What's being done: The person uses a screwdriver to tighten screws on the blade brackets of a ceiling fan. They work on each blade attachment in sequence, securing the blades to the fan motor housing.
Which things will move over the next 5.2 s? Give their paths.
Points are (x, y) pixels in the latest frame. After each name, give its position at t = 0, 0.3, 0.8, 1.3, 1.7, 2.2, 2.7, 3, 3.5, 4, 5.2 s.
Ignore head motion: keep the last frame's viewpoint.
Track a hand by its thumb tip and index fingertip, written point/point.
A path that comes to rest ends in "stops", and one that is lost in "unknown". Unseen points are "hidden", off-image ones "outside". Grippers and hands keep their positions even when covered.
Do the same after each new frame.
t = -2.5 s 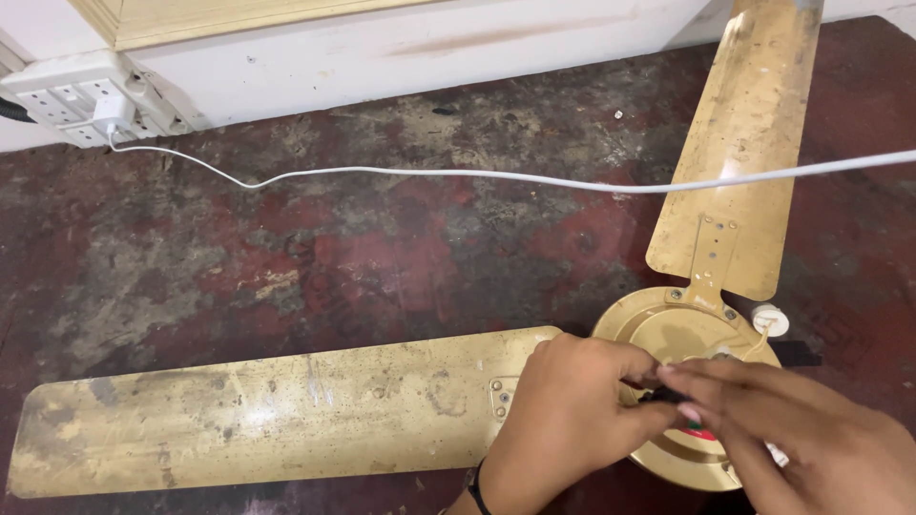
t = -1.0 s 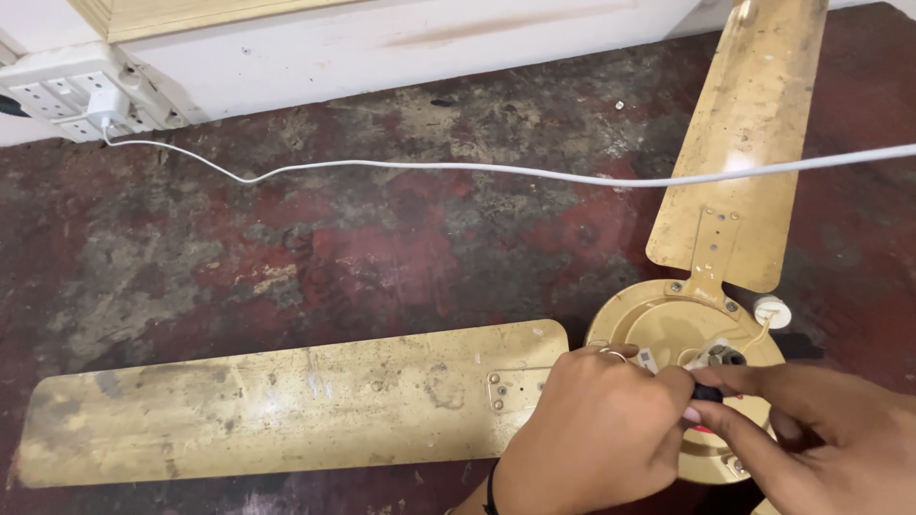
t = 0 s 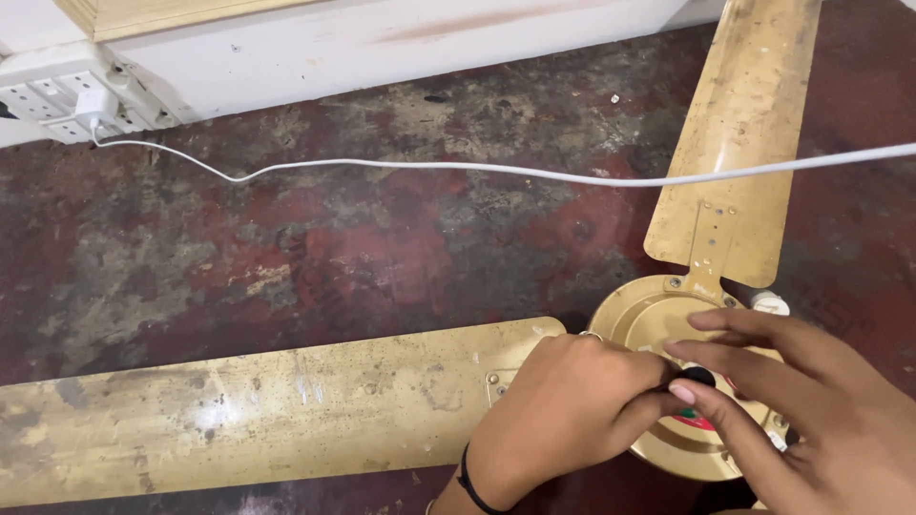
black-handled screwdriver: (690, 378) (665, 385) (695, 383) (672, 329) (652, 323) (653, 326) (650, 327) (652, 328) (650, 325) (648, 338) (620, 321)
left hand: (669, 403)/(649, 392) (666, 405)/(647, 391) (668, 405)/(654, 396) (675, 347)/(681, 308) (648, 342)/(657, 308) (657, 341)/(658, 317) (654, 344)/(652, 314) (657, 344)/(655, 318) (650, 344)/(650, 314) (656, 357)/(649, 327) (620, 333)/(621, 324)
right hand: (690, 413)/(678, 357) (725, 407)/(682, 365) (720, 391)/(708, 351) (707, 343)/(699, 302) (688, 336)/(677, 307) (700, 343)/(672, 301) (699, 350)/(667, 310) (705, 351)/(670, 309) (703, 348)/(667, 310) (682, 356)/(668, 315) (665, 341)/(628, 295)

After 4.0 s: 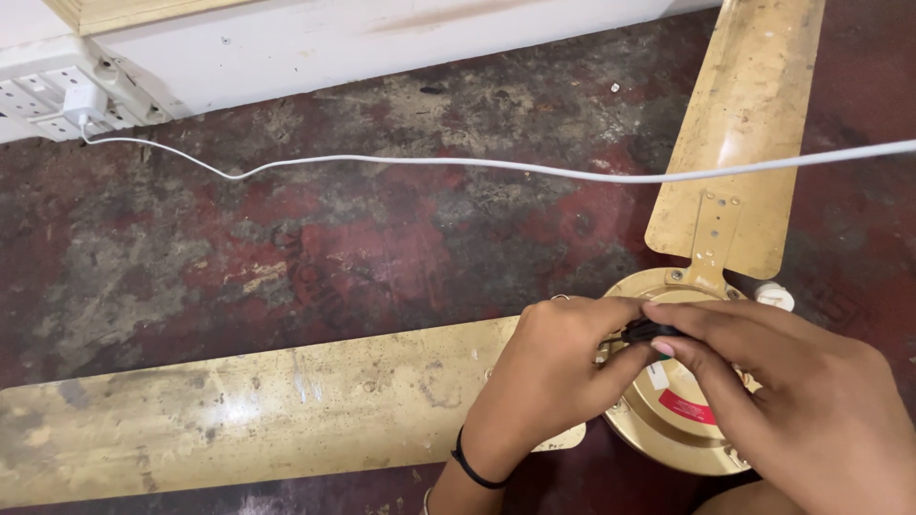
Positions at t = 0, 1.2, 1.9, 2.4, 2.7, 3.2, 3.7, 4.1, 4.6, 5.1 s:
black-handled screwdriver: (646, 330) (617, 313) (650, 310) (634, 304) (638, 312) (629, 325) (636, 322) (631, 326) (620, 305) (640, 317)
left hand: (653, 350)/(646, 318) (617, 326)/(618, 316) (634, 331)/(627, 329) (626, 324)/(626, 309) (631, 333)/(631, 322) (645, 340)/(641, 319) (641, 345)/(617, 307) (647, 338)/(627, 306) (653, 335)/(621, 304) (659, 347)/(639, 312)
right hand: (680, 347)/(666, 306) (663, 333)/(624, 286) (684, 337)/(646, 268) (671, 321)/(632, 259) (679, 327)/(644, 282) (674, 355)/(628, 300) (689, 341)/(645, 300) (682, 343)/(650, 318) (650, 286)/(628, 266) (689, 332)/(657, 294)

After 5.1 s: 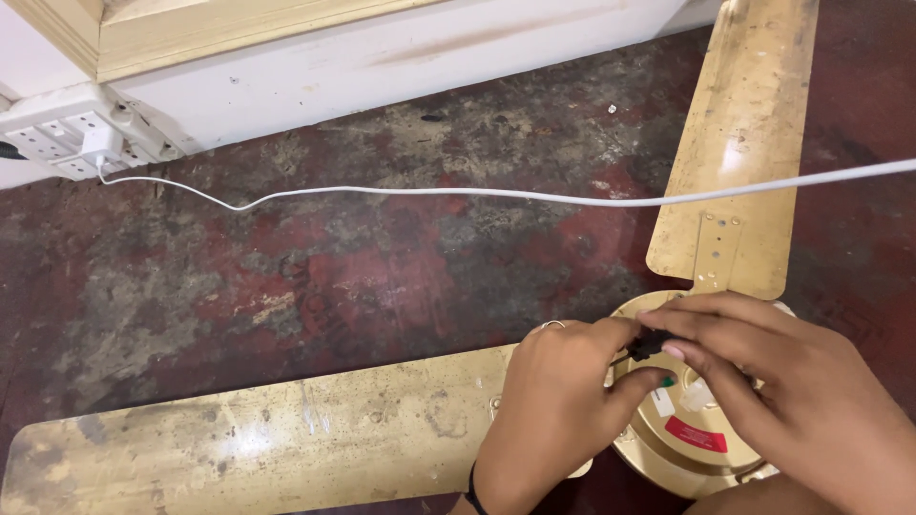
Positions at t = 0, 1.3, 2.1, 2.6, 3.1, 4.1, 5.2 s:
black-handled screwdriver: (644, 345) (703, 403) (669, 387) (661, 388) (657, 384) (661, 380) (691, 375)
left hand: (663, 377)/(642, 341) (688, 438)/(665, 427) (660, 418)/(630, 417) (659, 410)/(629, 410) (668, 410)/(636, 394) (673, 408)/(635, 397) (688, 417)/(657, 393)
right hand: (694, 358)/(662, 320) (707, 412)/(696, 368) (686, 406)/(670, 368) (686, 403)/(662, 359) (701, 391)/(664, 345) (680, 390)/(664, 353) (669, 411)/(683, 351)

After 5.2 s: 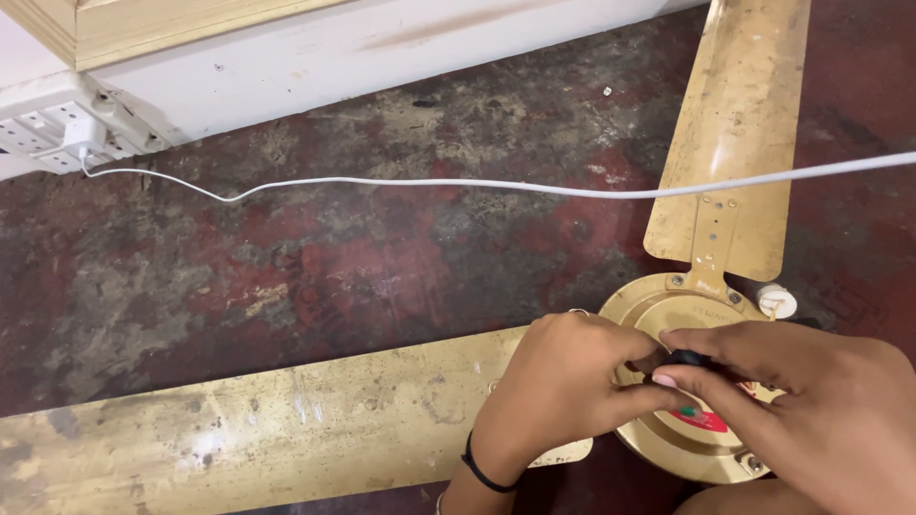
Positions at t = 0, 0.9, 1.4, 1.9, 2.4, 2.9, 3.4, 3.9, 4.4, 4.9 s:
black-handled screwdriver: (681, 359) (661, 377) (657, 403) (665, 402) (671, 392) (639, 413) (629, 402) (643, 401) (676, 418) (696, 431)
left hand: (677, 401)/(647, 377) (659, 401)/(659, 382) (670, 431)/(640, 394) (657, 420)/(625, 413) (673, 418)/(659, 389) (619, 416)/(587, 333) (567, 488)/(539, 334) (548, 464)/(540, 340) (551, 470)/(541, 341) (551, 474)/(539, 343)
right hand: (659, 396)/(674, 335) (692, 405)/(674, 357) (704, 427)/(664, 393) (718, 425)/(671, 384) (704, 413)/(674, 367) (678, 434)/(638, 393) (639, 425)/(627, 392) (649, 426)/(644, 383) (648, 423)/(708, 395) (670, 435)/(702, 422)

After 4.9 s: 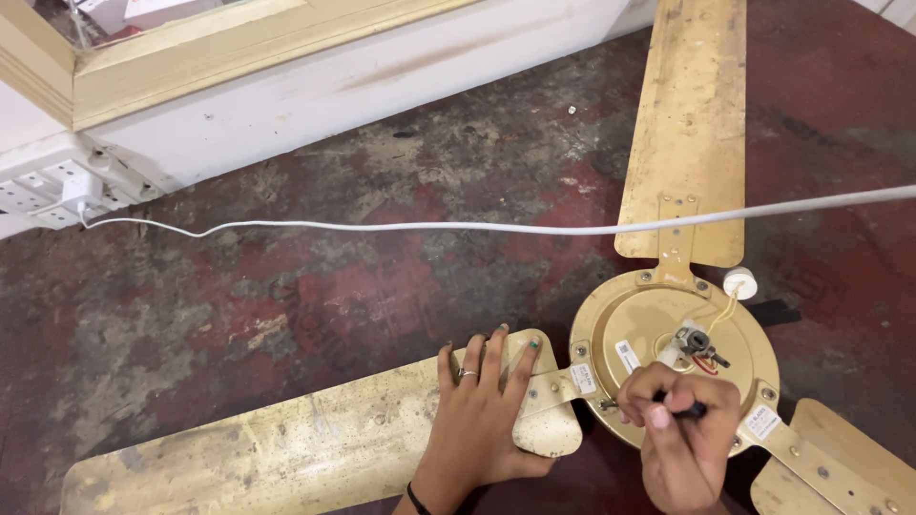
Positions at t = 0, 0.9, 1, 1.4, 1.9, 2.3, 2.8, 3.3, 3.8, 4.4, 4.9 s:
black-handled screwdriver: (673, 406) (625, 394) (625, 400) (615, 431) (542, 403) (664, 460) (630, 439) (593, 422) (669, 399) (672, 375) (662, 377)
right hand: (650, 413)/(676, 398) (643, 385)/(615, 387) (636, 371)/(612, 374) (606, 448)/(573, 434) (532, 420)/(534, 402) (617, 448)/(602, 416) (580, 436)/(583, 403) (609, 435)/(614, 418) (627, 409)/(629, 384) (625, 393)/(649, 349) (630, 394)/(678, 329)

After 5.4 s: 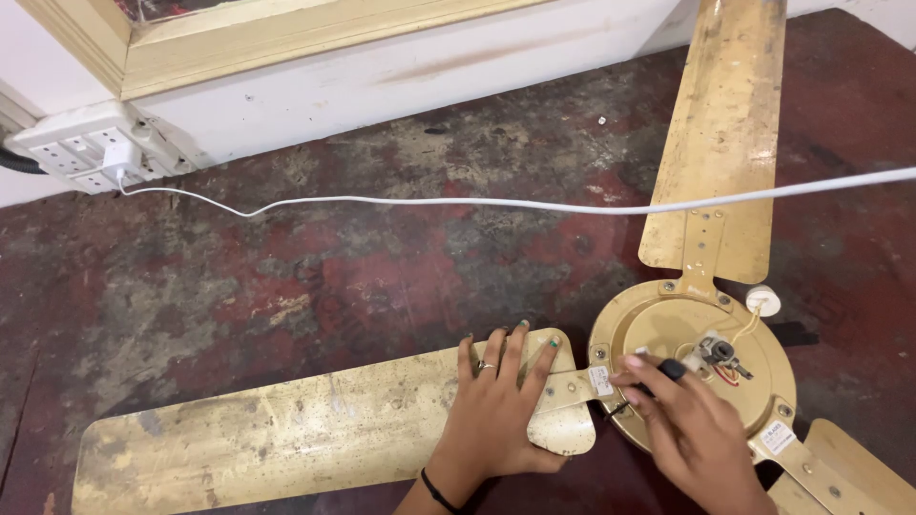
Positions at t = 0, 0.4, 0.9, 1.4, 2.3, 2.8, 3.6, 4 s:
black-handled screwdriver: (660, 376) (682, 399) (689, 402) (671, 399) (656, 399) (664, 393) (641, 406) (694, 401)
right hand: (634, 398)/(631, 347) (672, 406)/(701, 349) (678, 410)/(714, 350) (666, 407)/(683, 363) (654, 410)/(644, 378) (661, 399)/(672, 363) (642, 418)/(646, 393) (693, 400)/(718, 378)

